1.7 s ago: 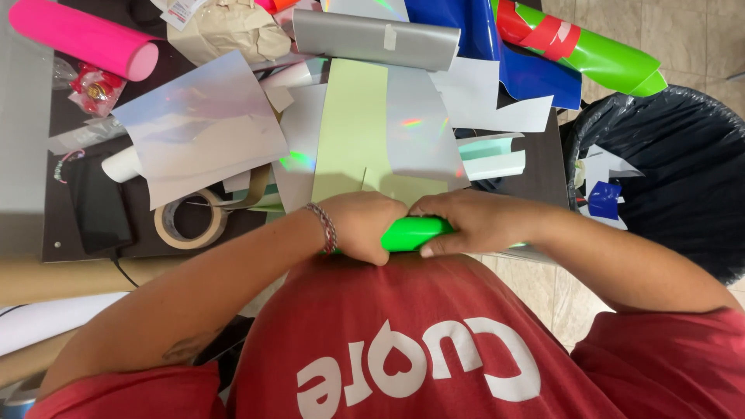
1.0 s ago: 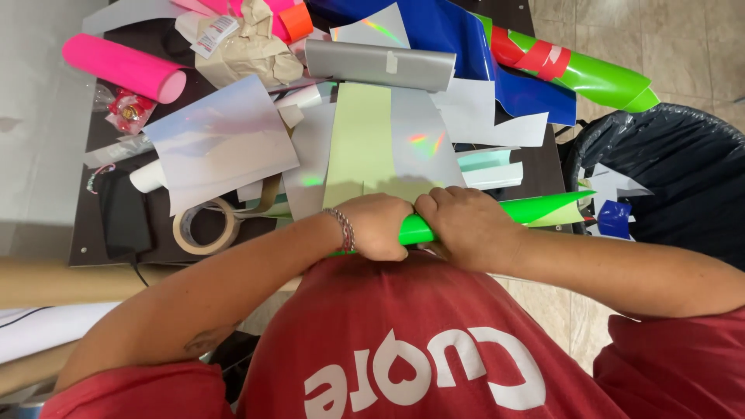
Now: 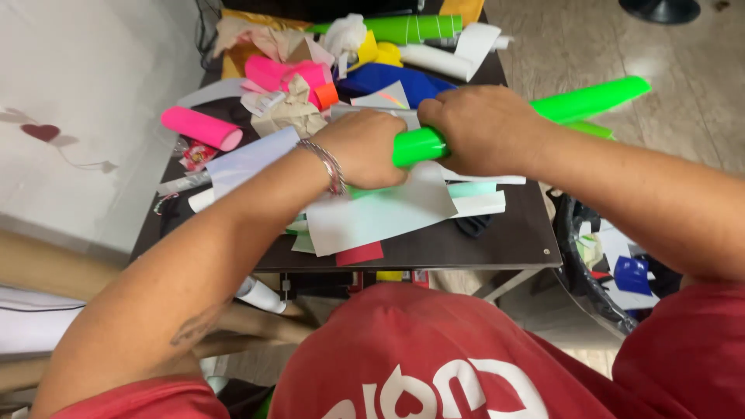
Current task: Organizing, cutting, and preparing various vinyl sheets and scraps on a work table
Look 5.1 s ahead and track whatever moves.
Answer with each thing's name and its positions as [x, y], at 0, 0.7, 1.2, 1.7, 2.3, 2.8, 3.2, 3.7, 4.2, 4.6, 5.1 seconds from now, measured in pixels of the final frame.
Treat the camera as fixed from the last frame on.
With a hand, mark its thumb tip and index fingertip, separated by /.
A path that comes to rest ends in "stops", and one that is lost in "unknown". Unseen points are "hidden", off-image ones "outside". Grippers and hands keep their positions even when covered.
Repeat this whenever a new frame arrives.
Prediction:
neon green vinyl roll: [433, 142] [394, 306] outside [440, 366] [421, 322] [354, 323] [319, 342] [322, 324] [315, 329] [314, 323] [248, 317]
silver holographic vinyl sheet: [378, 209] [378, 209] [378, 209] [378, 209] [378, 209] [378, 209] [378, 209] [378, 209] [377, 149] [391, 168] [391, 168]
left hand: [397, 168]/[395, 148] [360, 365]/[349, 307] outside outside/[383, 388] [396, 356]/[380, 343] [360, 372]/[337, 349] [280, 350]/[277, 342] [277, 342]/[277, 328] [280, 369]/[275, 357] [284, 380]/[275, 365] [260, 372]/[248, 369]
right hand: [442, 168]/[432, 139] [415, 344]/[398, 290] outside [473, 387]/[440, 345] [467, 342]/[442, 325] [381, 325]/[354, 303] [336, 362]/[334, 355] [300, 290]/[322, 288] [366, 201]/[361, 173] [325, 231]/[323, 221] [322, 207]/[323, 206]

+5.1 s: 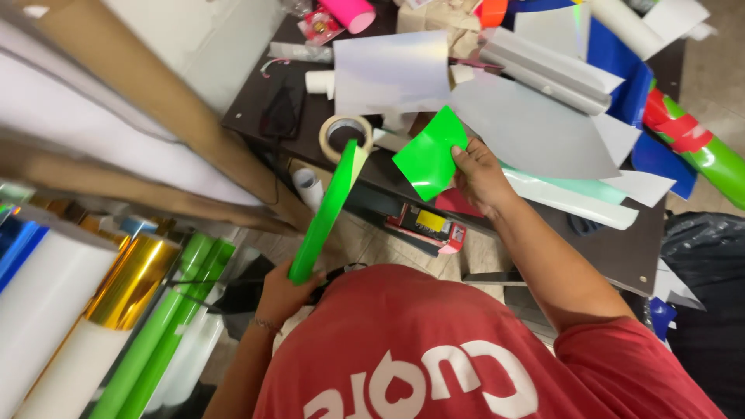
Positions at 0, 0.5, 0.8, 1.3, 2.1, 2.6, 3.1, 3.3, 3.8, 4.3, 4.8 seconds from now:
neon green vinyl roll: [324, 221] [401, 181] [372, 216] [406, 192] [388, 170] [385, 179] [355, 177] [359, 178] [337, 145] [346, 167] [338, 137]
small neon green vinyl scrap: [431, 154] [355, 230] [353, 218] hidden hidden hidden hidden hidden hidden hidden hidden
masking tape roll: [345, 136] [345, 136] [345, 136] [345, 136] [345, 136] [345, 136] [345, 136] [345, 136] [345, 136] [341, 135] [338, 177]
left hand: [324, 275]/[309, 267] [346, 243]/[337, 229] [354, 245]/[328, 207] [359, 259]/[327, 184] [367, 239]/[349, 218] [354, 235]/[338, 221] [338, 234]/[327, 226] [336, 231]/[327, 226] [325, 176]/[318, 163] [331, 173]/[330, 161] [333, 188]/[322, 182]
right hand: [450, 147]/[448, 146] [382, 224]/[365, 212] [377, 219]/[359, 199] [360, 226]/[355, 213] [339, 198]/[346, 201] [331, 205]/[341, 210] [312, 211]/[316, 215] [317, 207]/[313, 209] [379, 162]/[377, 149] [367, 154]/[375, 149] [389, 156]/[391, 153]

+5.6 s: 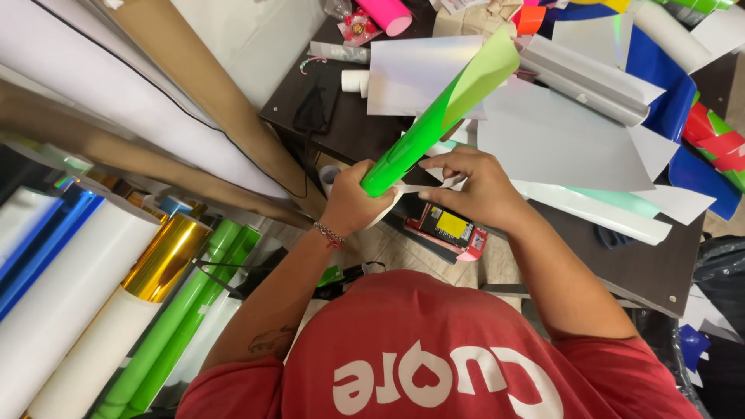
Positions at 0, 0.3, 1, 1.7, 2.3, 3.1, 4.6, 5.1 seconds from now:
neon green vinyl roll: [407, 151] [423, 161] [406, 158] [414, 125] [400, 148] [422, 224] outside outside
masking tape roll: [388, 201] [395, 213] [385, 187] [377, 165] [366, 151] stops
strip of masking tape: [417, 189] [420, 196] [446, 223] [457, 230] [411, 221] [418, 277] outside outside
left hand: [393, 191]/[384, 181] [403, 200]/[397, 188] [380, 174]/[377, 159] [398, 148]/[386, 137] [414, 211]/[403, 194] [411, 279]/[402, 261] outside outside
right hand: [427, 191]/[424, 165] [420, 196]/[421, 189] [450, 226]/[445, 214] [455, 250]/[457, 216] [409, 237]/[413, 214] [388, 284]/[416, 265] outside outside

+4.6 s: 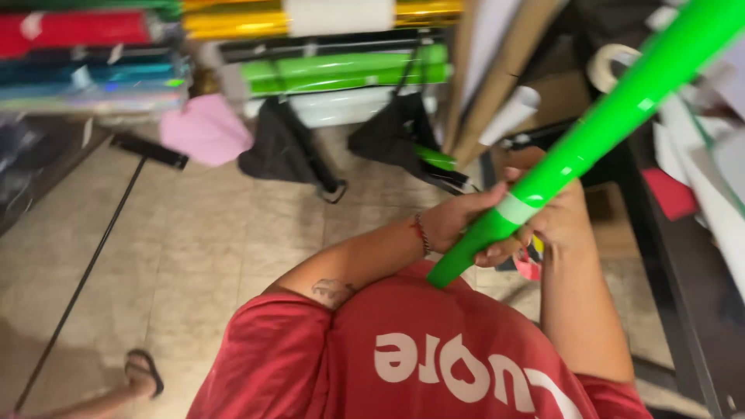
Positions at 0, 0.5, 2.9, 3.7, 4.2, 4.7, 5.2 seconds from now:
neon green vinyl roll: [559, 169] [395, 168] hidden hidden hidden hidden hidden
strip of masking tape: [516, 209] [335, 180] hidden hidden hidden hidden hidden
left hand: [498, 186]/[525, 238] [334, 150]/[333, 190] unknown
right hand: [527, 231]/[511, 167] [358, 185]/[355, 164] [669, 247]/[664, 246] outside outside outside outside/[740, 242]

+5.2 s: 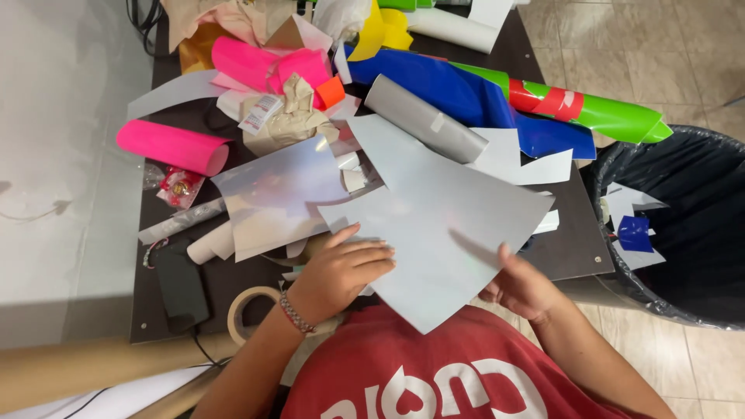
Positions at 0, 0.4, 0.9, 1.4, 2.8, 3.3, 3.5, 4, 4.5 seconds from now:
silver holographic vinyl sheet: [433, 233] [368, 237] [373, 223] [381, 228] [375, 231] stops
blue vinyl sheet with white backing: [454, 93] [454, 93] [459, 94] [432, 101] [511, 308] [483, 293] [475, 244] [437, 221] [517, 184]
left hand: [378, 269]/[393, 268] [298, 249]/[323, 246] [297, 258]/[324, 247] [293, 231]/[320, 199] [441, 313]/[466, 207] [419, 220]/[437, 182] [382, 186]/[397, 147] [379, 122]/[380, 100] [450, 128]/[445, 127]
right hand: [500, 248]/[479, 268] [475, 266]/[466, 233] [484, 114]/[502, 73] [470, 145]/[468, 131] [631, 352]/[622, 346] [604, 381]/[617, 395] [606, 307]/[610, 318] [604, 283]/[603, 290] [723, 172]/[721, 187]

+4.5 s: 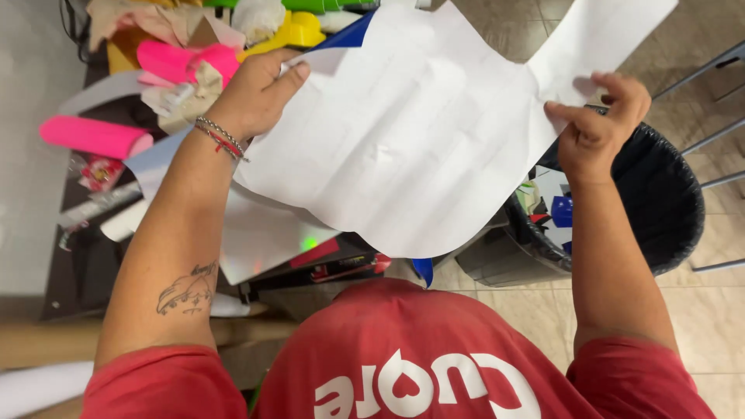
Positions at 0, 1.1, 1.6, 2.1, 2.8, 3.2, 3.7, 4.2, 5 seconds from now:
blue vinyl sheet with white backing: [402, 134] [597, 248] [552, 292] [532, 313] [531, 302] [494, 292] [435, 276] [443, 260] [500, 289]
left hand: [305, 66]/[310, 72] [516, 242]/[524, 237] [487, 307]/[486, 299] [479, 318]/[479, 314] [513, 337]/[481, 327] [487, 317]/[469, 305] [433, 302]/[418, 281] [413, 280]/[412, 263] [455, 297]/[458, 300]
right hand: [549, 97]/[549, 111] [702, 200]/[700, 200] [591, 241]/[601, 256] [577, 276]/[576, 286] [562, 277]/[558, 275] [535, 299]/[502, 270] [462, 280]/[448, 273] [473, 275]/[460, 258] [515, 282]/[519, 281]

